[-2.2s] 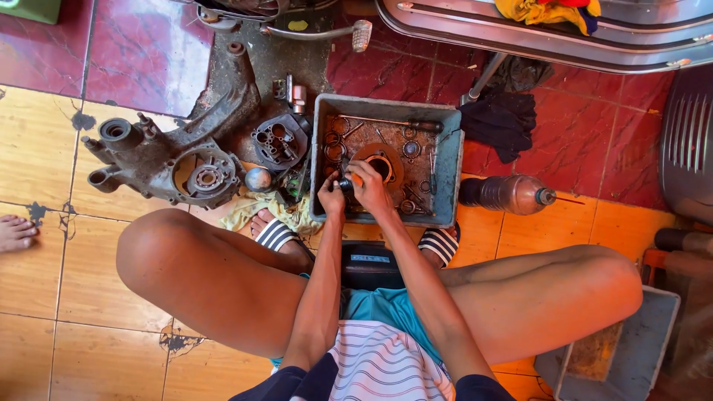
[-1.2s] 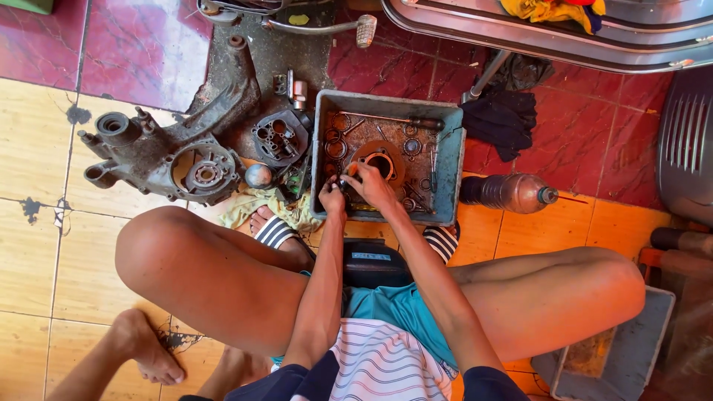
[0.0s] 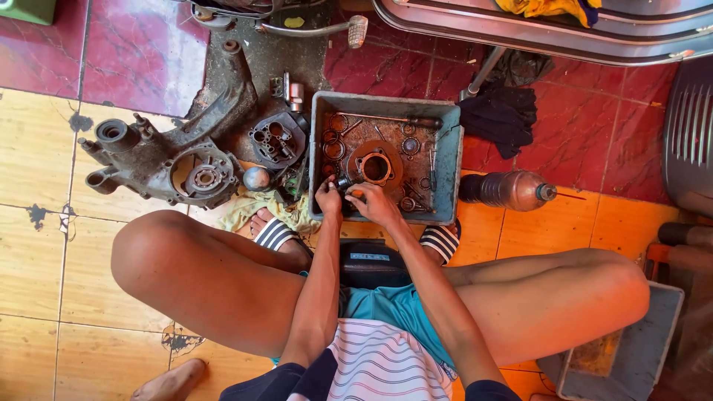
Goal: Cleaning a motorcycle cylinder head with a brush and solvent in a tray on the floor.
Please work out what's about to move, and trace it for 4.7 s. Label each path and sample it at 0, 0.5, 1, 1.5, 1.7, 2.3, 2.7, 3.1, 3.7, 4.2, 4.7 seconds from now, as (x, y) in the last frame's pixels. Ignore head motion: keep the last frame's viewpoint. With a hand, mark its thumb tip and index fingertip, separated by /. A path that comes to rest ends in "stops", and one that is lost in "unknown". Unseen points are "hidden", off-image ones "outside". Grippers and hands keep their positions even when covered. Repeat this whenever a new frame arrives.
orange-handled brush: (358, 197) (358, 205) (357, 206) (356, 208) (357, 208) (367, 207) (383, 201) (392, 201) (405, 194) (398, 194) (382, 186)
left hand: (329, 181)/(332, 175) (330, 180)/(333, 173) (330, 180)/(333, 174) (332, 180)/(334, 174) (332, 179)/(335, 173) (333, 176)/(333, 173) (349, 172)/(340, 167) stops
right hand: (350, 198)/(348, 191) (354, 204)/(348, 200) (357, 206)/(347, 199) (359, 210)/(346, 201) (360, 213)/(347, 201) (362, 201)/(360, 195) (376, 196)/(376, 193) (384, 196)/(383, 195) (400, 190)/(402, 186) (393, 190)/(393, 186) (376, 184)/(375, 178)

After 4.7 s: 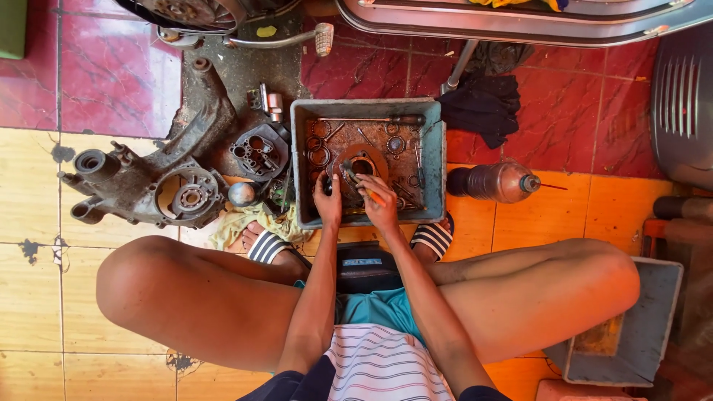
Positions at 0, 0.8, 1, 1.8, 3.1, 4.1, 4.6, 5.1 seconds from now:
orange-handled brush: (365, 187) (370, 181) (378, 180) (382, 181) (357, 167) (367, 167) (381, 165) (386, 164)
right hand: (359, 185)/(358, 179) (360, 179)/(362, 174) (374, 176)/(376, 172) (376, 174)/(379, 170) (352, 172)/(356, 170) (359, 173)/(358, 168) (372, 162)/(375, 164) (373, 159)/(376, 160)

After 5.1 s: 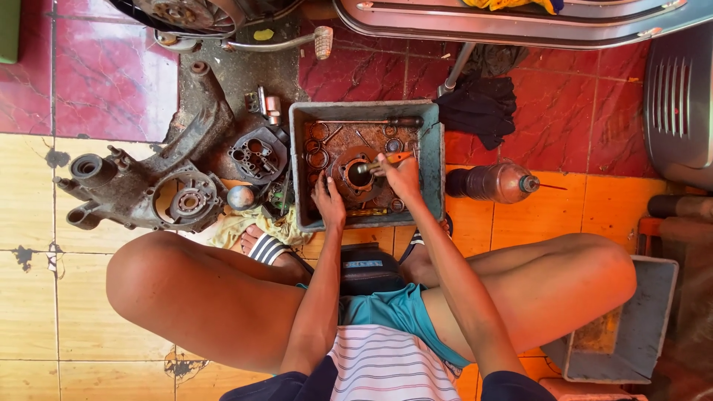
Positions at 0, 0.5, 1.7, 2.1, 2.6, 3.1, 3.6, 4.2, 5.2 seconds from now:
orange-handled brush: (385, 162) (374, 178) (367, 187) (370, 178) (348, 190) (350, 189) (376, 179) (388, 180) (404, 190)
right hand: (372, 157)/(376, 158) (366, 177)/(361, 172) (364, 190)/(358, 183) (368, 179)/(363, 167) (352, 195)/(342, 187) (350, 191)/(338, 183) (371, 180)/(368, 171) (385, 181)/(383, 174) (405, 193)/(403, 194)

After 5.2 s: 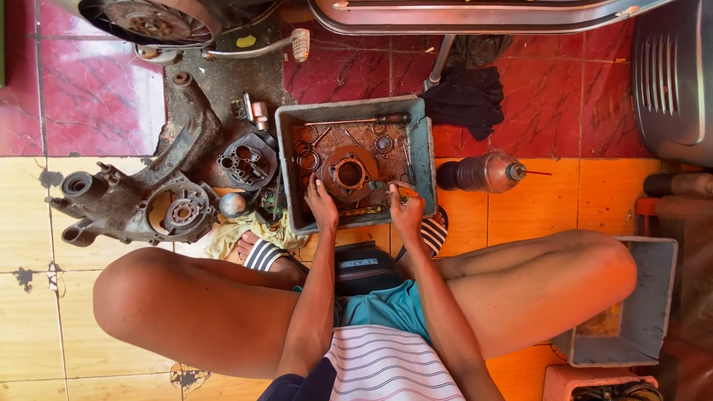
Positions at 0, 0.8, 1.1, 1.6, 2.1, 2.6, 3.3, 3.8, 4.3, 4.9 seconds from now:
orange-handled brush: (396, 189) (383, 196) (381, 187) (366, 180) (371, 173) (366, 164) (346, 165) (356, 168) stops
left hand: (316, 181)/(313, 172) (307, 186)/(315, 173) (309, 186)/(315, 174) (311, 185)/(315, 174) (313, 184)/(315, 175) (314, 184)/(314, 175) (309, 185)/(316, 179) (314, 183)/(311, 187) (314, 192)/(320, 198) (314, 189)/(319, 196)
right hand: (397, 192)/(395, 193) (383, 195)/(384, 195) (374, 186)/(375, 180) (359, 177)/(355, 173) (363, 169)/(366, 165) (352, 158)/(353, 167) (348, 176)/(350, 178) (349, 177)/(353, 177) stops

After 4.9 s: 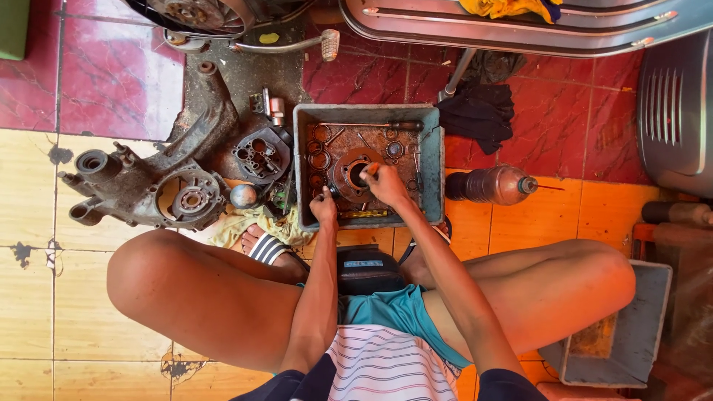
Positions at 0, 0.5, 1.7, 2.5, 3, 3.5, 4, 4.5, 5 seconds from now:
rusty finned engine cylinder: (359, 175) (362, 174) (380, 180) stops
orange-handled brush: (369, 170) (379, 171) (422, 172) (396, 171) (398, 173) (390, 184) (399, 178) (397, 184) (413, 175)
left hand: (321, 187)/(325, 194) (330, 185)/(328, 193) (360, 186)/(353, 190) (360, 186)/(354, 190) (356, 186)/(351, 190) stops
right hand: (364, 179)/(364, 177) (373, 177)/(373, 172) (415, 167)/(414, 165) (389, 171)/(389, 169) (390, 171)/(390, 167) (381, 186)/(381, 183) (392, 177)/(390, 174) (388, 183)/(387, 180) (406, 173)/(405, 170)

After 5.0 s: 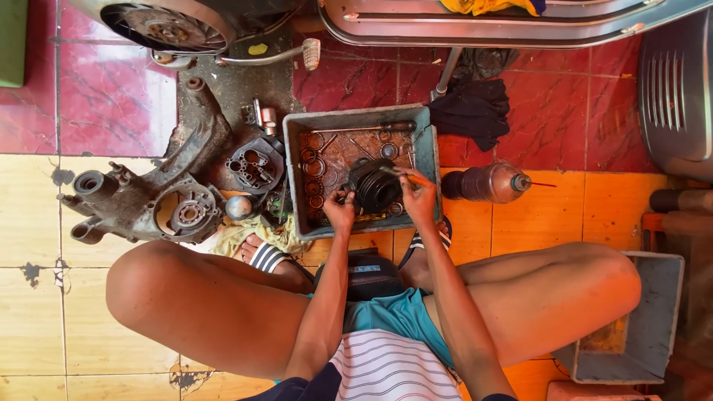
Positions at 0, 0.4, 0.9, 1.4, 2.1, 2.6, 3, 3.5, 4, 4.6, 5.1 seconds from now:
orange-handled brush: (404, 176) (412, 173) (409, 175) (402, 185) (392, 203) (402, 189) (402, 175) (391, 175) (384, 181) (401, 172) (397, 168)
right hand: (397, 175)/(395, 172) (407, 171)/(405, 169) (402, 173)/(402, 171) (389, 183)/(391, 180) (386, 202)/(385, 197) (394, 185)/(394, 181) (393, 173)/(394, 173) (380, 176)/(381, 174) (373, 180)/(373, 179) (393, 169)/(391, 169) (386, 166)/(387, 163)

